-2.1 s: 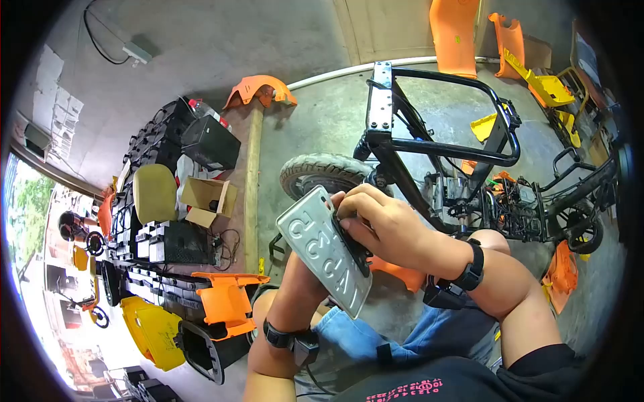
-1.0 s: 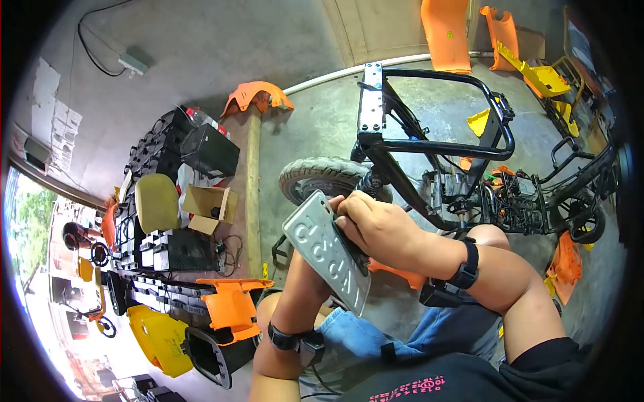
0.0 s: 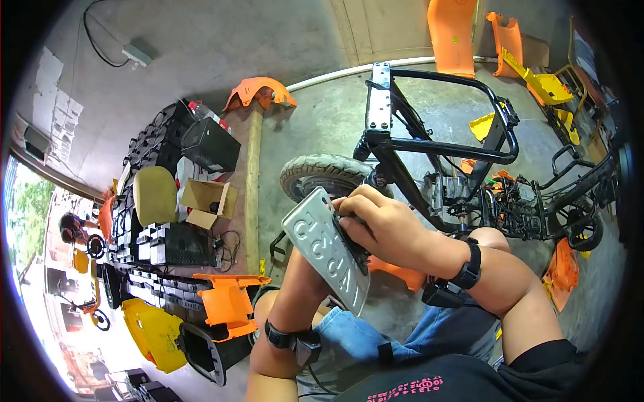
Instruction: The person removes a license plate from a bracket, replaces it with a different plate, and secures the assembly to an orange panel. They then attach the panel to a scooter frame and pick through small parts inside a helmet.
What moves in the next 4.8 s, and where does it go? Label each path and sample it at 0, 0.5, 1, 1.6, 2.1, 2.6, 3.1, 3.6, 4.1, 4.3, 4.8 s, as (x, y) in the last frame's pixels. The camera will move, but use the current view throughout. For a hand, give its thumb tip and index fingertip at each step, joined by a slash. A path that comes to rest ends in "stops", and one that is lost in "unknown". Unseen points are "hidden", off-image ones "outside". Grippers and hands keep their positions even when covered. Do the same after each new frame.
left hand: (354, 237)/(348, 208) (342, 229)/(350, 211) (353, 235)/(352, 214) (345, 231)/(350, 208) (349, 231)/(353, 215) (355, 245)/(354, 218) (331, 223)/(345, 211) (330, 218)/(347, 209) (346, 228)/(353, 211) (347, 237)/(351, 218) (339, 226)/(349, 213)

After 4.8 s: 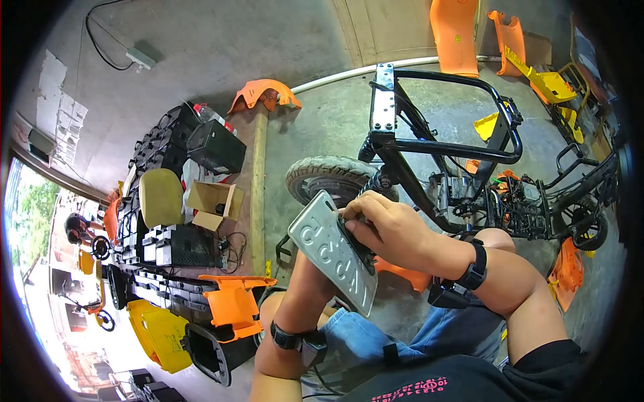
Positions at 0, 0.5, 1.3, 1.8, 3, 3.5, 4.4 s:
silver license plate with black bracket: (333, 251) (336, 253) (339, 253) (318, 246) (272, 232) (239, 238) (302, 240)
L-shaped metal socket wrench: hidden hidden hidden (357, 208) (348, 246) (341, 244) (370, 239)
left hand: (344, 226)/(354, 213) (341, 225)/(352, 214) (332, 220)/(351, 214) (304, 215)/(335, 203) (248, 224)/(260, 194) (229, 225)/(227, 202) (278, 214)/(311, 192)
right hand: (352, 227)/(352, 215) (353, 227)/(355, 215) (353, 227)/(355, 217) (356, 211)/(356, 205) (344, 255)/(346, 253) (368, 241)/(366, 238) (358, 219)/(357, 245)

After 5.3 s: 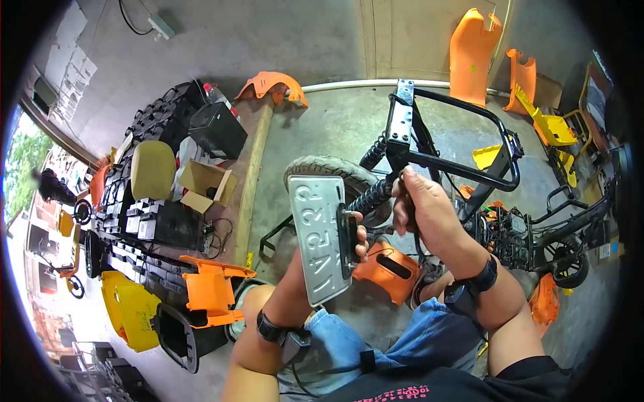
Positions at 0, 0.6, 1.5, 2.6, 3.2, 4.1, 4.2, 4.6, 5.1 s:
silver license plate with black bracket: (322, 238) (313, 233) (317, 237) (336, 244) (326, 244) (323, 238) (325, 239) (336, 246) (348, 247)
L-shaped metal socket wrench: (413, 219) (396, 219) (379, 207) (399, 191) (388, 214) (392, 224) (389, 226) (401, 195) (393, 234)
left hand: (320, 223)/(356, 215) (314, 216)/(348, 210) (315, 222)/(355, 221) (335, 239)/(367, 235) (334, 237)/(364, 222) (314, 224)/(359, 220) (321, 222)/(369, 225) (353, 236)/(373, 231) (357, 228)/(375, 216)
right hand: (408, 169)/(391, 195) (383, 196)/(375, 196) (375, 208)/(368, 195) (390, 224)/(375, 215) (375, 226)/(380, 208) (390, 221)/(390, 212) (391, 227)/(389, 217) (390, 227)/(383, 216) (386, 228)/(388, 211)

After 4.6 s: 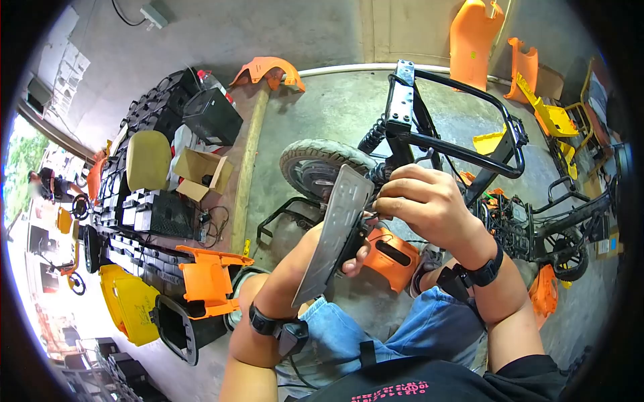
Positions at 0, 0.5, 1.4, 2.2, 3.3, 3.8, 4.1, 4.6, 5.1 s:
silver license plate with black bracket: (334, 235) (346, 235) (333, 242) (343, 237) (291, 244) (317, 242) (317, 234) (354, 241) (352, 249)
L-shaped metal socket wrench: (402, 181) (394, 222) (390, 236) (387, 235) (379, 214) (387, 218) (384, 216) (387, 237) (390, 237)
left hand: (351, 224)/(373, 219) (356, 216)/(375, 203) (349, 231)/(370, 225) (352, 211)/(377, 207) (308, 227)/(339, 237) (317, 228)/(364, 229) (326, 225)/(363, 215) (351, 206)/(365, 246) (352, 211)/(367, 259)
right hand: (391, 215)/(384, 203) (387, 216)/(389, 198) (369, 233)/(379, 217) (386, 224)/(383, 212) (374, 235)/(378, 214) (375, 228)/(376, 216) (372, 227)/(373, 213) (392, 225)/(389, 212) (389, 229)/(391, 214)

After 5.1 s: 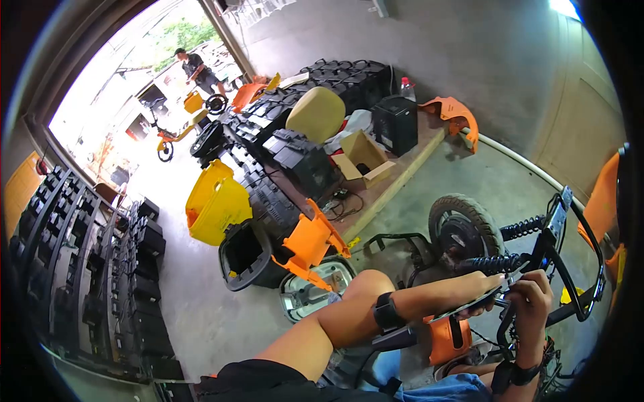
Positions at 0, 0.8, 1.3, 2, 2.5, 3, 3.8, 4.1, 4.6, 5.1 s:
silver license plate with black bracket: (483, 295) (477, 289) (478, 266) (489, 273) (485, 265) (486, 278) (486, 271) (484, 276) (484, 287) (483, 279)
L-shaped metal socket wrench: (506, 304) (510, 294) (505, 298) (510, 299) (509, 296) (515, 291) (527, 286) (520, 285) stops
left hand: (503, 270)/(485, 309) (499, 284)/(507, 293) (494, 266)/(503, 263) (501, 264)/(507, 276) (491, 254)/(497, 280) (492, 283)/(495, 301) (486, 272)/(498, 298) (491, 279)/(499, 297) (492, 290)/(491, 310) (490, 288)/(492, 306)
right hand: (508, 297)/(518, 288) (503, 295)/(515, 287) (528, 259)/(520, 265) (512, 277)/(518, 276) (511, 280)/(519, 273) (515, 286)/(524, 276) (518, 286)/(526, 278) (517, 287)/(526, 278) (511, 292)/(526, 275) (512, 279)/(531, 269)

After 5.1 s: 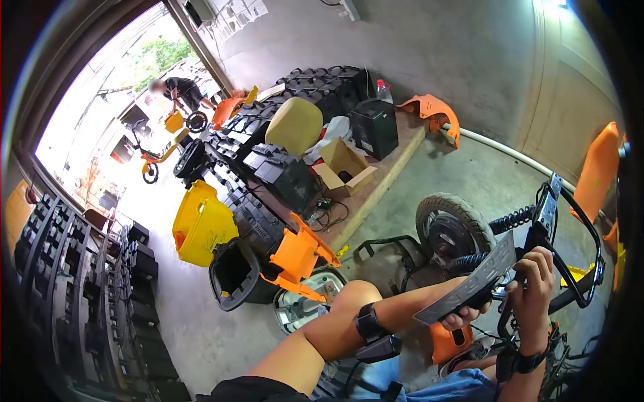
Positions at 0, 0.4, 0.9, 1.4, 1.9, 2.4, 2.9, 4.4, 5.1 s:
silver license plate with black bracket: (473, 282) (469, 277) (467, 272) (465, 268) (466, 268) (468, 269) (467, 269) (472, 277) (476, 288)
L-shaped metal socket wrench: (509, 289) (506, 288) (503, 277) (501, 274) (501, 275) (499, 276) (498, 275) (511, 279) (513, 286)
left hand: (481, 291)/(484, 308) (468, 284)/(485, 298) (466, 277)/(488, 296) (458, 265)/(488, 294) (458, 271)/(485, 298) (466, 289)/(486, 292) (473, 279)/(492, 294) (474, 273)/(486, 297) (490, 286)/(493, 303)
right hand: (503, 281)/(523, 267) (501, 279)/(517, 276) (504, 272)/(509, 281) (506, 272)/(506, 290) (506, 271)/(497, 291) (504, 274)/(492, 294) (505, 273)/(490, 295) (506, 281)/(523, 271) (501, 289)/(520, 275)

